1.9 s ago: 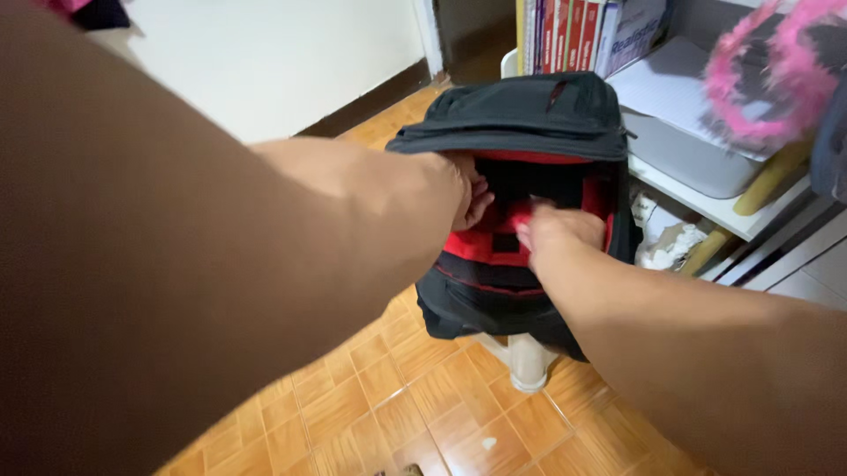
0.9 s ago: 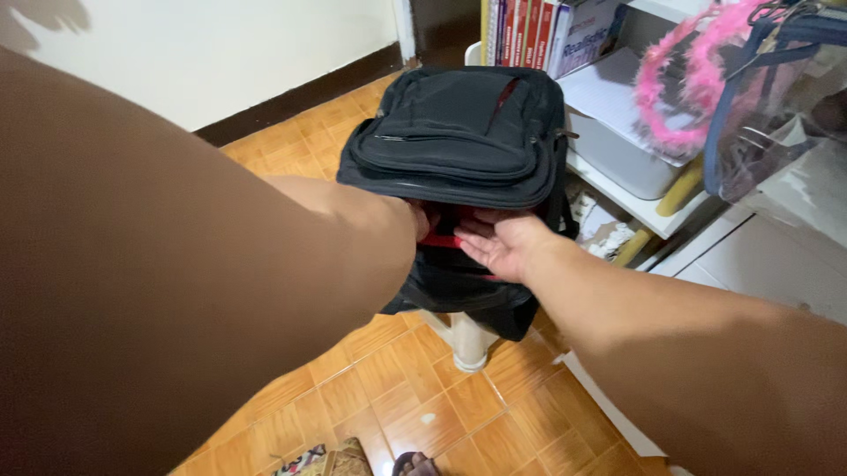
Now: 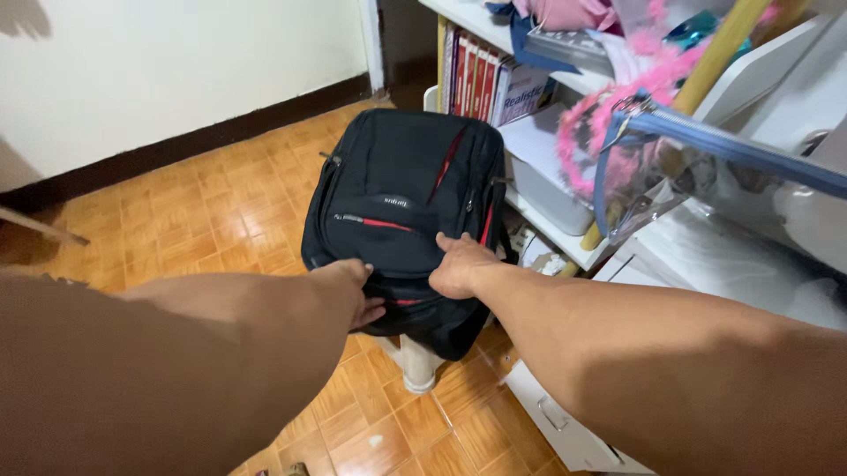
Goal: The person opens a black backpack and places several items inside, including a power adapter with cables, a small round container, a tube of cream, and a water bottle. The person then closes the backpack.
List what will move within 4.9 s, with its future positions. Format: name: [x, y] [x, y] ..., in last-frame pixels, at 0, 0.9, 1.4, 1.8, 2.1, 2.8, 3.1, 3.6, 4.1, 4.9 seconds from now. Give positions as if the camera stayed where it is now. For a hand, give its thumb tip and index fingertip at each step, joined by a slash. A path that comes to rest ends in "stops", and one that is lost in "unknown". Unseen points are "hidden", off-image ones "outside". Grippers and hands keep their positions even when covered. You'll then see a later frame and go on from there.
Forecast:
black backpack with red lining: [408, 225] [407, 230] [408, 233] [423, 243] [448, 240] stops
left hand: [369, 265]/[347, 280] [358, 272]/[364, 285] [378, 284]/[373, 298] [398, 301]/[382, 314] [547, 387]/[534, 397] outside outside outside outside [822, 385]/[842, 381]
right hand: [441, 276]/[442, 242] [422, 293]/[441, 257] [446, 294]/[465, 263] [500, 311]/[513, 279] [587, 372]/[573, 333] outside outside outside outside outside

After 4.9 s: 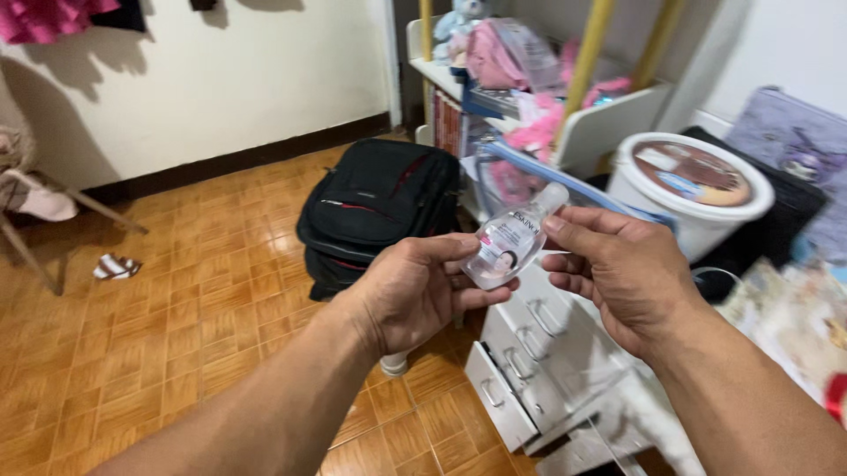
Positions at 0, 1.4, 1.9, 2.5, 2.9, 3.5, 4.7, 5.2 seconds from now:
small clear oval bottle: [510, 242] [397, 229] [383, 234] [388, 245] [384, 249] [383, 248] [395, 211] [381, 231]
left hand: [470, 236]/[499, 245] [350, 123]/[347, 129] [349, 128]/[341, 127] [370, 185]/[379, 175] [364, 173]/[375, 165] [386, 229]/[397, 220] [377, 246]/[394, 234] [376, 228]/[393, 199]
right hand: [557, 221]/[546, 221] [415, 230]/[418, 238] [390, 237]/[403, 240] [396, 253]/[402, 258] [389, 259]/[391, 272] [390, 257]/[394, 270] [407, 206]/[411, 216] [396, 232]/[398, 245]

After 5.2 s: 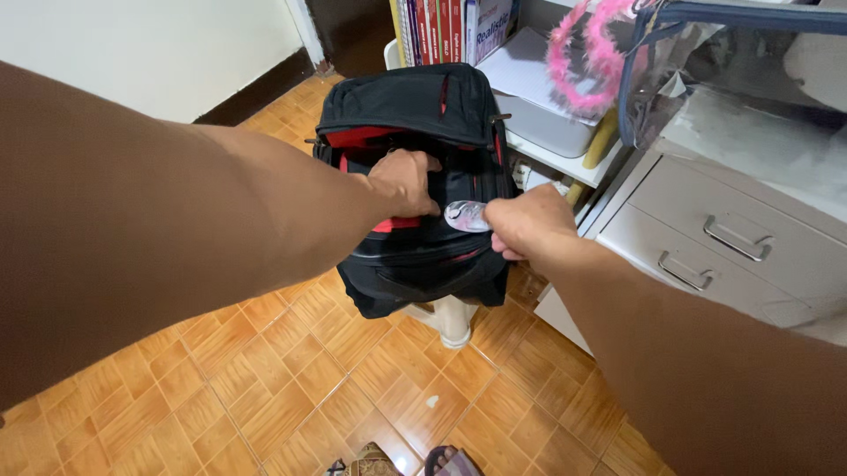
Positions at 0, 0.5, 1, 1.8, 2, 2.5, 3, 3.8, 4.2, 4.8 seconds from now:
small clear oval bottle: [468, 216] [466, 228] [451, 188] hidden hidden hidden hidden hidden hidden hidden
left hand: [434, 212]/[436, 166] [434, 184]/[436, 181] [441, 175]/[442, 171] [449, 183]/[446, 178] [451, 186]/[447, 180] [440, 203]/[442, 195] [507, 312]/[510, 300] outside outside outside
right hand: [493, 211]/[500, 226] [481, 229]/[485, 245] [458, 181]/[464, 199] [456, 209]/[474, 205] [463, 198]/[477, 206] [481, 218]/[483, 217] [537, 223]/[538, 216] outside outside outside

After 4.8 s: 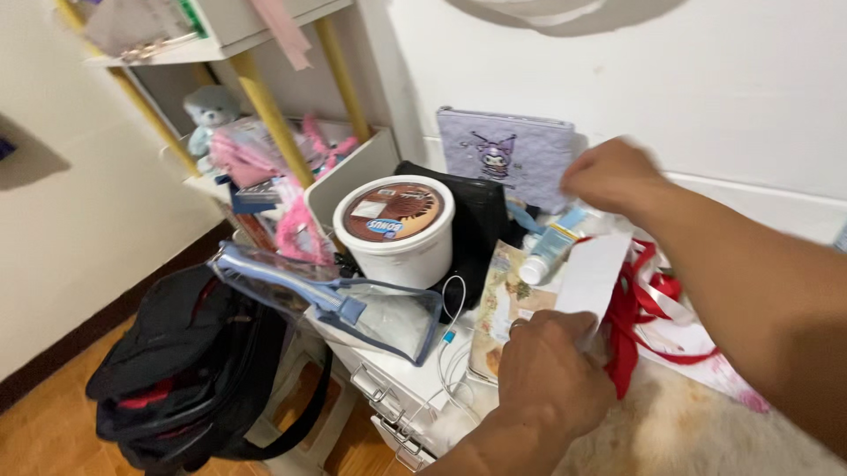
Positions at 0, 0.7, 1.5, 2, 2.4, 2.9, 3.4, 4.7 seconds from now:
black backpack with red lining: [185, 368] [185, 368] [185, 368] [185, 368] [185, 368] [185, 368] [185, 368] [202, 363]
tube of relief cream: [556, 242] [609, 210] [493, 309] [414, 339] [276, 359] [163, 386] [136, 398] [208, 388]
clear gift box with red ribbon: [593, 297] [556, 323] [557, 350] stops
left hand: [593, 364]/[593, 327] [510, 323]/[488, 289] [461, 304]/[497, 334] [348, 349]/[422, 350] [182, 397]/[269, 378] [40, 443]/[139, 409] [34, 454]/[89, 450] [124, 285]/[138, 284]
right hand: [565, 188]/[568, 188] [631, 227]/[595, 218] [521, 301]/[532, 327] [446, 254]/[444, 298] [288, 257]/[285, 292] [171, 272]/[177, 319] [157, 329]/[168, 359] [187, 389]/[207, 394]

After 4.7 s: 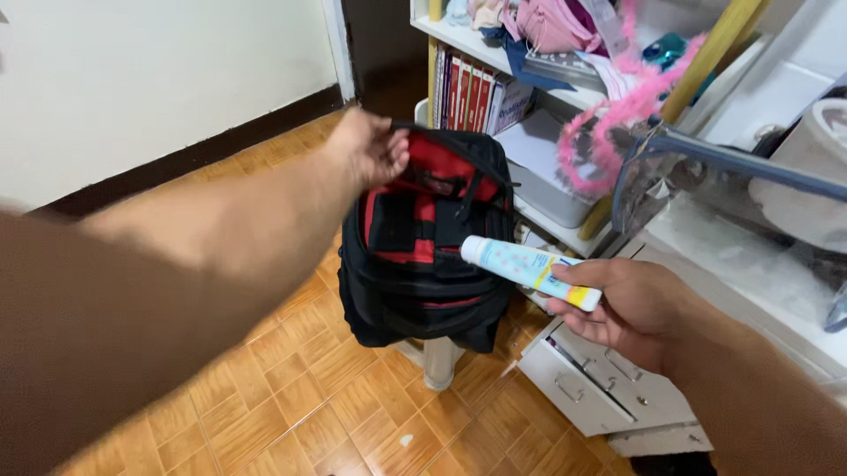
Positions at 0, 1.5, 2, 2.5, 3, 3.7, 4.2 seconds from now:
tube of relief cream: [529, 271] [473, 200] hidden hidden hidden hidden hidden
left hand: [385, 124]/[399, 128] [406, 104]/[400, 120] [405, 113]/[402, 125] [405, 120]/[398, 135] [391, 171]/[384, 177] [485, 334]/[466, 295] outside
right hand: [561, 268]/[549, 279] [480, 191]/[476, 187] [495, 184]/[494, 180] [505, 185]/[494, 185] [501, 206]/[492, 214] [690, 320]/[651, 317] outside

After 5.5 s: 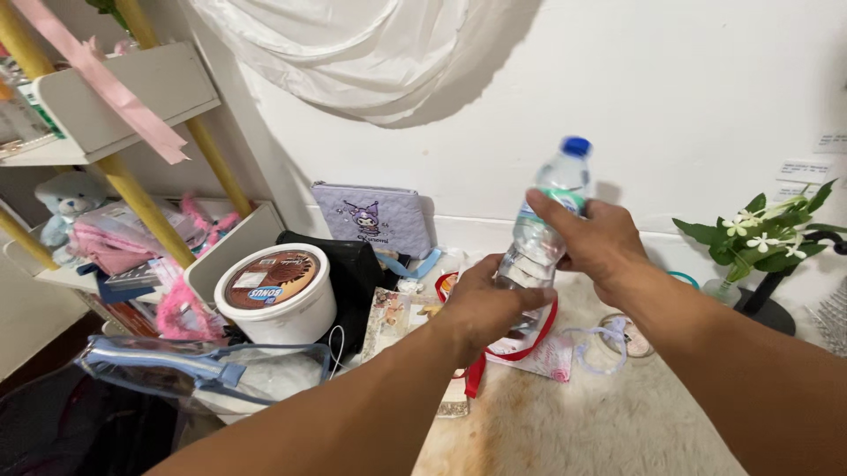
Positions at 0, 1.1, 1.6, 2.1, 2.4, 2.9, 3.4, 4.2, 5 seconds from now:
black backpack with red lining: [86, 423] [86, 423] [86, 423] [93, 440] [80, 461] [72, 468] [98, 447] [109, 436] [134, 413]
water bottle with blue cap: [545, 227] [295, 293] outside outside outside outside [27, 459] outside [7, 444]
left hand: [549, 297]/[525, 273] [277, 299]/[372, 319] outside outside outside outside outside outside outside
right hand: [539, 200]/[551, 221] [321, 152]/[315, 208] outside/[70, 441] outside outside outside [20, 437]/[44, 449] [8, 457]/[27, 446] [35, 433]/[47, 428]

